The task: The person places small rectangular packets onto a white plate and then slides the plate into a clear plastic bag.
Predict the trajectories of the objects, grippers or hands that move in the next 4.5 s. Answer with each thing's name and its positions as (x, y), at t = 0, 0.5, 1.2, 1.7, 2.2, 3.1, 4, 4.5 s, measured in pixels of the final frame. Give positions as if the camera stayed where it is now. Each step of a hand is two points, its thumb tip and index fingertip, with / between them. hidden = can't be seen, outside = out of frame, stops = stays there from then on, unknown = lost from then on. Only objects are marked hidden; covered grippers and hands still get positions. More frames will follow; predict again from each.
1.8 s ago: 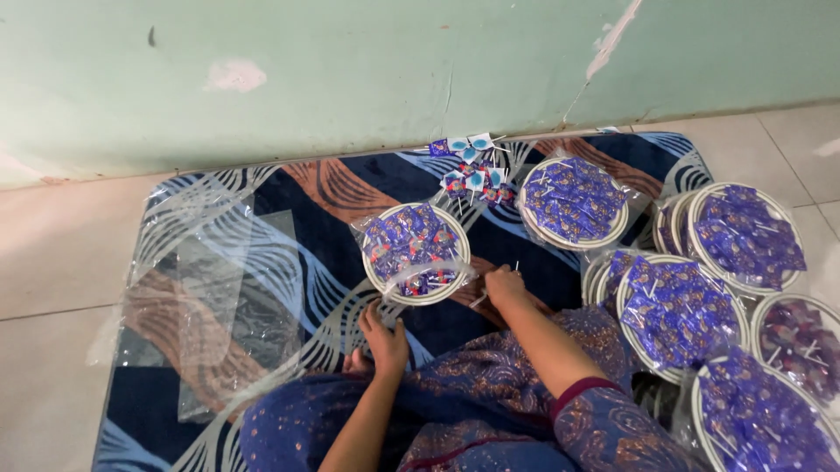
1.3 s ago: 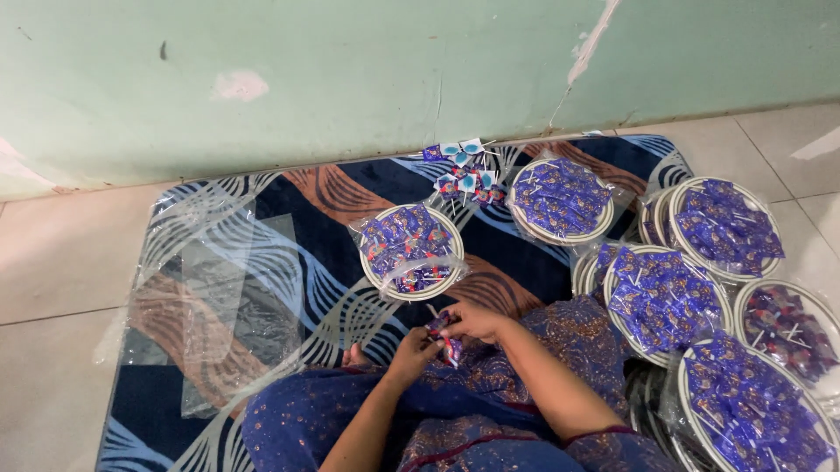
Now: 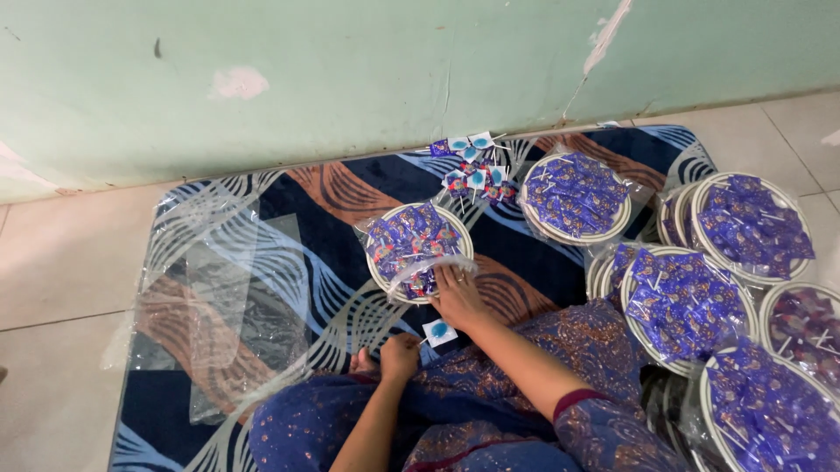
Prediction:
lollipop packet with white and blue back: (440, 332) (431, 312) (448, 284) (429, 282) hidden hidden hidden hidden
lollipop packet with white and blue back: hidden hidden hidden hidden hidden (489, 226) (402, 312) (392, 314)
red and purple lollipop packet: hidden hidden hidden hidden hidden (471, 226) (441, 281) (438, 292)
left hand: (419, 345)/(419, 338) (417, 332)/(418, 328) (415, 324)/(409, 312) (419, 326)/(415, 313) (426, 325)/(425, 314) (429, 327)/(429, 317) (404, 316)/(389, 314) (398, 320)/(388, 319)
right hand: (427, 299)/(436, 266) (441, 302)/(436, 286) (458, 280)/(461, 276) (443, 285)/(447, 273) (476, 226)/(472, 226) (485, 248)/(482, 250) (455, 307)/(452, 300) (455, 314)/(453, 308)

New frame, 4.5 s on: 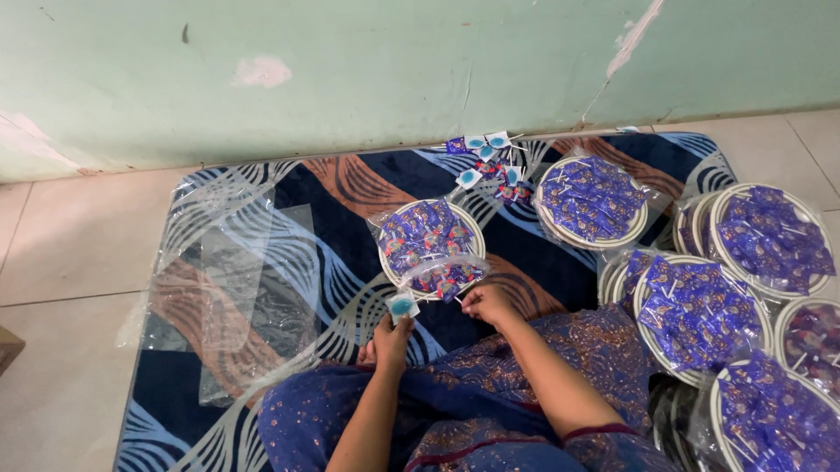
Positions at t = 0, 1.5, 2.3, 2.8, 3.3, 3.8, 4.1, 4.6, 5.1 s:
clear plastic bag: (429, 257) (429, 257) (426, 266) (427, 275) (429, 283) (429, 283) (432, 284) (432, 281) (434, 291)
lollipop packet with white and blue back: (402, 307) (446, 273) hidden hidden hidden hidden hidden hidden hidden
left hand: (407, 313)/(397, 311) (404, 313)/(386, 300) (406, 309)/(395, 301) (387, 317)/(382, 310) (405, 318)/(399, 316) (393, 320)/(382, 315) (412, 319)/(406, 315) (382, 325)/(380, 318) (417, 330)/(408, 318)
right hand: (464, 311)/(462, 304) (456, 275)/(462, 268) (470, 295)/(476, 292) (478, 292)/(484, 286) (469, 307)/(478, 304) (482, 304)/(483, 298) (464, 313)/(470, 306) (497, 303)/(498, 296) (479, 315)/(484, 310)

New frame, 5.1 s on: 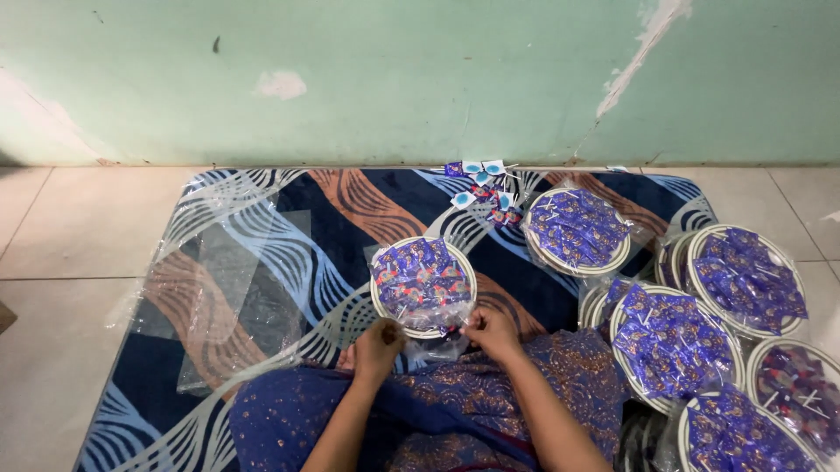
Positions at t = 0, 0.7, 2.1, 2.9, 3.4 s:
white plate of lollipop packets: (423, 287) (423, 287) (425, 286) (445, 290) (453, 293)
clear plastic bag: (424, 303) (424, 305) (433, 321) (442, 316) (445, 313)
left hand: (403, 339)/(396, 327) (410, 344)/(404, 330) (397, 301)/(391, 295) (394, 305)/(388, 281) (399, 312)/(390, 301)
right hand: (466, 331)/(471, 326) (469, 332)/(470, 320) (495, 344)/(497, 331) (487, 314)/(485, 309) (498, 292)/(489, 293)

